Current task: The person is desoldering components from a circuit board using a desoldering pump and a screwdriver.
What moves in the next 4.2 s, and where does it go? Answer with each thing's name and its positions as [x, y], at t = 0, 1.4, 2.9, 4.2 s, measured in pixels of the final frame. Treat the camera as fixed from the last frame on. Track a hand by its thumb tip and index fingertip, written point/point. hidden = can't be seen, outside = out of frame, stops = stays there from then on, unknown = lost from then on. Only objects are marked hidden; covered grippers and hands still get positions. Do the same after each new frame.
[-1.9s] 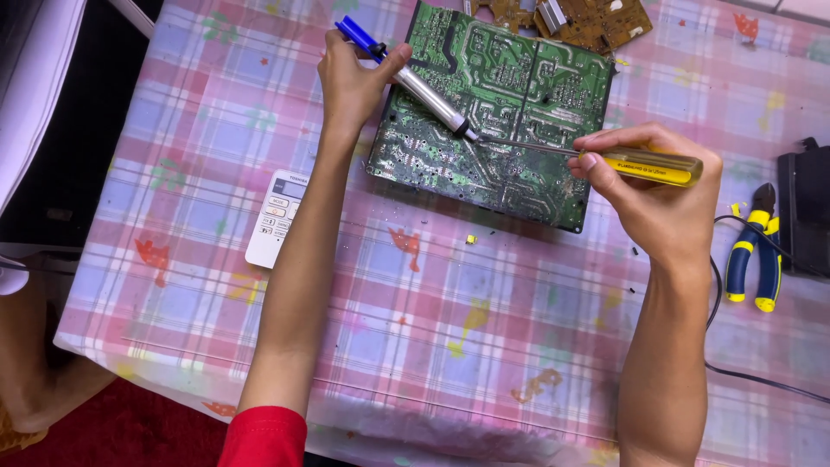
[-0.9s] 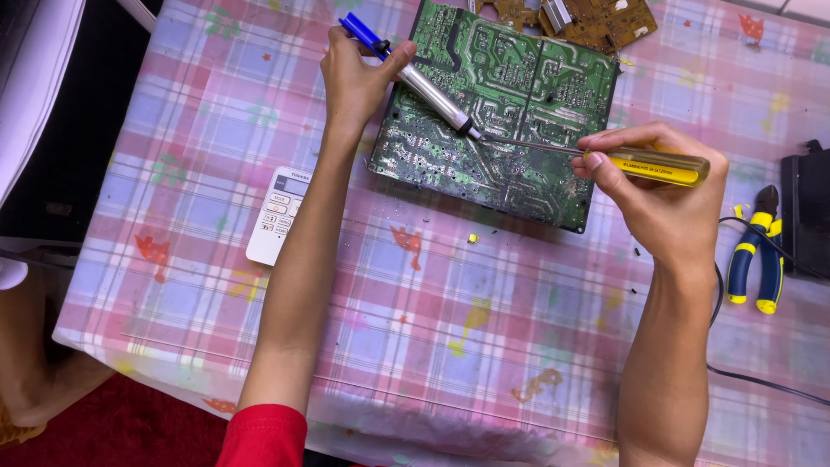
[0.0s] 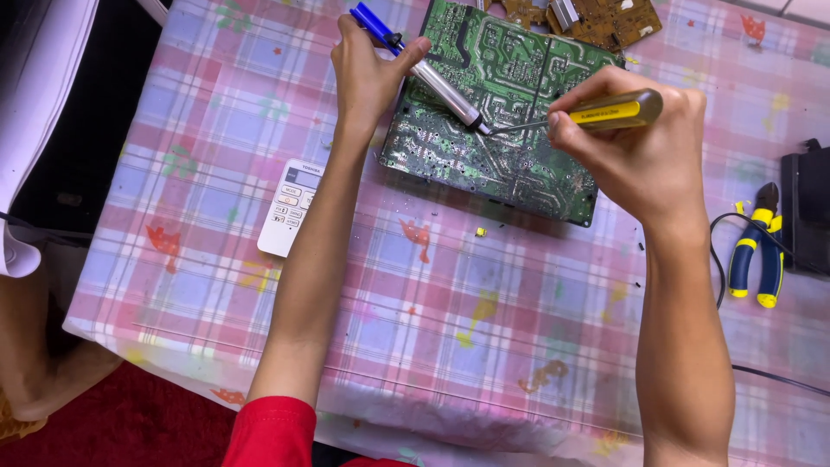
blue and silver desoldering pump: [423, 70] [458, 33] [428, 64] [431, 83]
yellow-handled screwdriver: [571, 118] [637, 162] [615, 182] [610, 189]
left hand: [428, 39]/[375, 34] [427, 8]/outside [408, 39]/[381, 10] [417, 67]/[414, 50]
right hand: [552, 115]/[558, 115] [626, 148]/[630, 148] [606, 169]/[612, 169] [618, 172]/[621, 179]

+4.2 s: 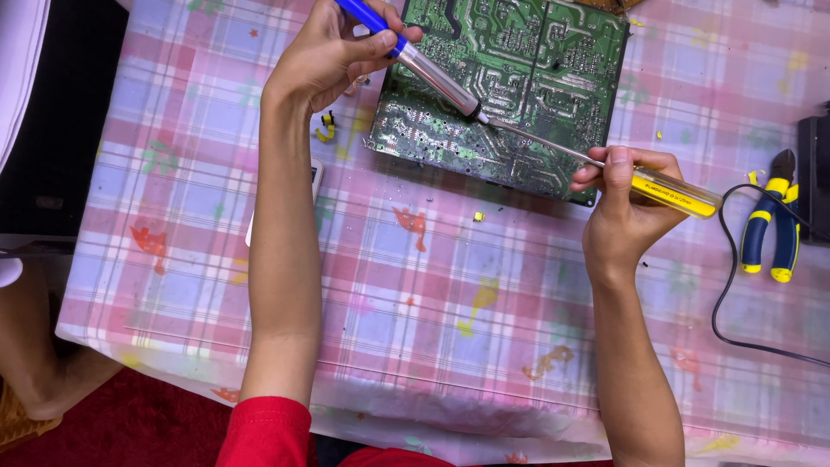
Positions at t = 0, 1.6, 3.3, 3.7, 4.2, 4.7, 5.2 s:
blue and silver desoldering pump: [415, 60] [408, 61] [391, 58] [399, 53] [404, 53] [461, 53] [482, 61]
yellow-handled screwdriver: [612, 169] [606, 151] [559, 86] [574, 110] [675, 173] [639, 171] [638, 173]
left hand: [399, 43]/[394, 24] outside [364, 2]/[340, 16] outside/[358, 18] outside [496, 22]/[483, 20] [489, 10]/[495, 3]
right hand: [621, 149]/[625, 156] [608, 123]/[616, 141] [529, 55]/[548, 87] [551, 79]/[570, 102] [664, 165]/[669, 162] [641, 198]/[616, 168] [639, 199]/[615, 170]

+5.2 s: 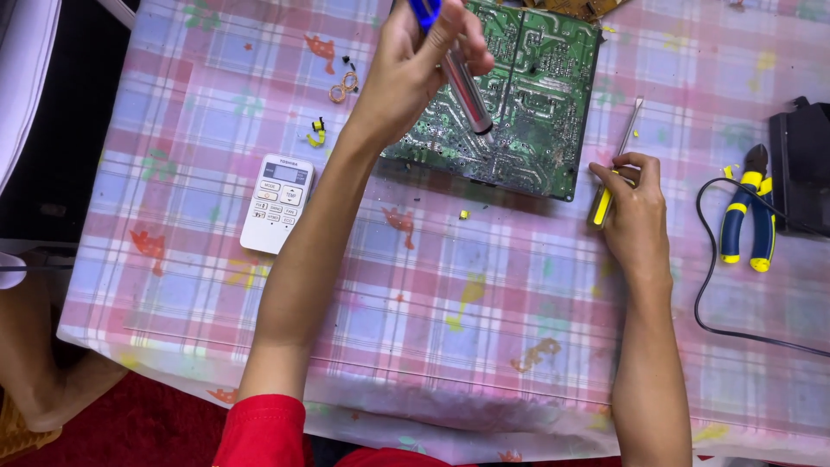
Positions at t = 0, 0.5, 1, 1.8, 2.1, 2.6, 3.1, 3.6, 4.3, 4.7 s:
blue and silver desoldering pump: [453, 62] [434, 61] [443, 39] [424, 23] [392, 13] [404, 18] [434, 61] [424, 49] [424, 63] [404, 72]
left hand: [455, 15]/[463, 10] outside/[394, 13] [473, 42]/[472, 43] [438, 3]/outside outside outside outside [463, 22]/[436, 75] [419, 2]/[431, 55] outside/[392, 29]

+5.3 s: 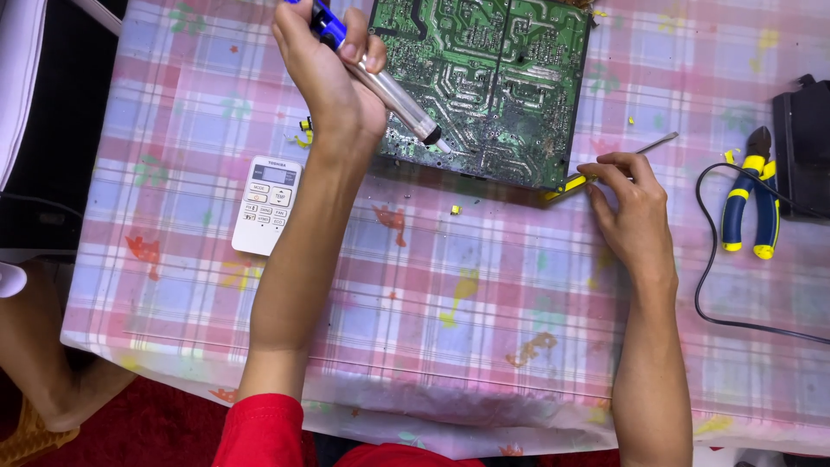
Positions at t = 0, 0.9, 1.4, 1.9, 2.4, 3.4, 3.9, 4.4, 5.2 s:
blue and silver desoldering pump: [372, 78] [384, 83] [421, 69] [432, 82] [433, 82] [433, 81] [432, 83] [422, 66] [440, 75]
yellow-handled screwdriver: [606, 170] [623, 164] [635, 191] [600, 201] [560, 208] [567, 159] [547, 149] [559, 154] [578, 179]
left hand: [311, 1]/[314, 14] [326, 10]/[336, 21] [392, 9]/outside [409, 24]/[394, 19] [408, 24]/[395, 20] [409, 22]/[400, 24] [409, 24]/[403, 14] [399, 15]/outside [431, 19]/[418, 26]
right hand: [594, 186]/[582, 166] [617, 188]/[588, 162] [616, 195]/[623, 176] [591, 198]/[603, 195] [552, 204]/[551, 206] [544, 150]/[545, 163] [529, 143]/[532, 166] [546, 145]/[540, 160] [533, 176]/[542, 170]

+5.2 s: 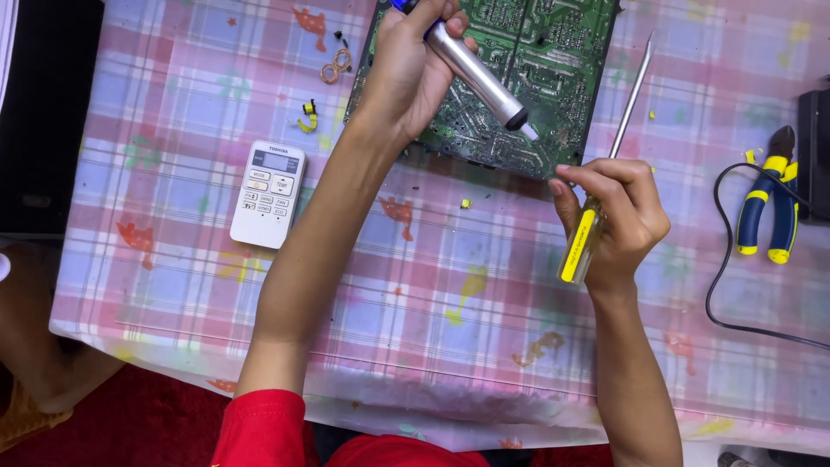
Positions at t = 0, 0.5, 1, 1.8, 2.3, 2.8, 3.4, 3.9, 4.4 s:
blue and silver desoldering pump: [460, 60] [452, 53] [535, 58] [567, 19] [633, 37] [589, 55] [559, 36] [571, 31] [634, 22]
yellow-handled screwdriver: [604, 179] [658, 145] [575, 174] [575, 174] [575, 174] [575, 174] [575, 174] [628, 122] [597, 236]
left hand: outside/[439, 4] outside [552, 76]/outside [409, 119]/[399, 95] [400, 121]/[400, 105] [414, 128]/[416, 113] [522, 235]/[521, 236] [577, 224]/[598, 198] [540, 251]/[562, 227]
right hand: [557, 174]/[567, 168] [640, 134]/[633, 130] [587, 125]/[639, 55] outside outside/[635, 46] outside [598, 4]/outside outside outside

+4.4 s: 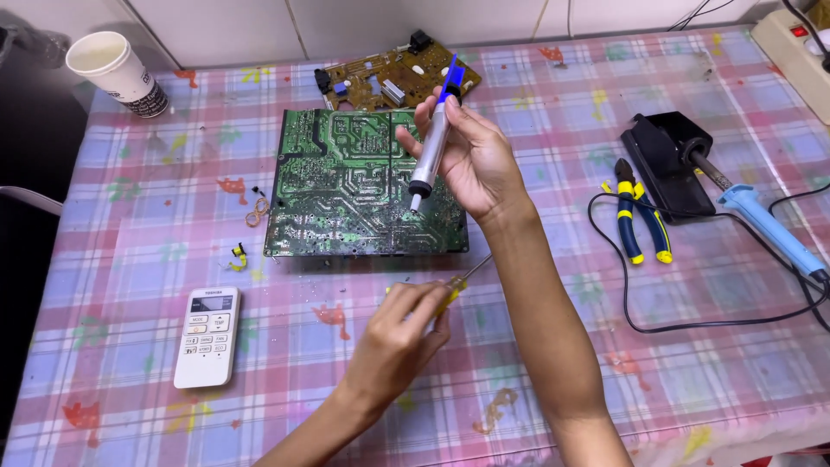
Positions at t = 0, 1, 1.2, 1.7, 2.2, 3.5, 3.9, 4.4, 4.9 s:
blue and silver desoldering pump: [436, 132] [407, 139] [417, 146] [416, 152] [417, 154] [414, 160] [416, 150] [423, 138] [427, 155]
yellow-handled screwdriver: [458, 284] [274, 213] [276, 234] [259, 238] [267, 237] [268, 242] [267, 242] [258, 239] [253, 241]
left hand: [441, 311]/[447, 285] [255, 210]/[239, 199] [254, 231]/[216, 225] [245, 246]/[196, 252] [258, 249]/[208, 250] [260, 243]/[216, 248] [260, 247]/[215, 252] [256, 254]/[209, 260] [253, 255]/[207, 258]
right hand: [447, 101]/[438, 92] [401, 131]/[418, 107] [408, 132]/[431, 110] [406, 136]/[452, 104] [407, 136]/[483, 87] [403, 140]/[478, 90] [410, 129]/[483, 83] [432, 114]/[467, 80] [432, 119]/[431, 91]

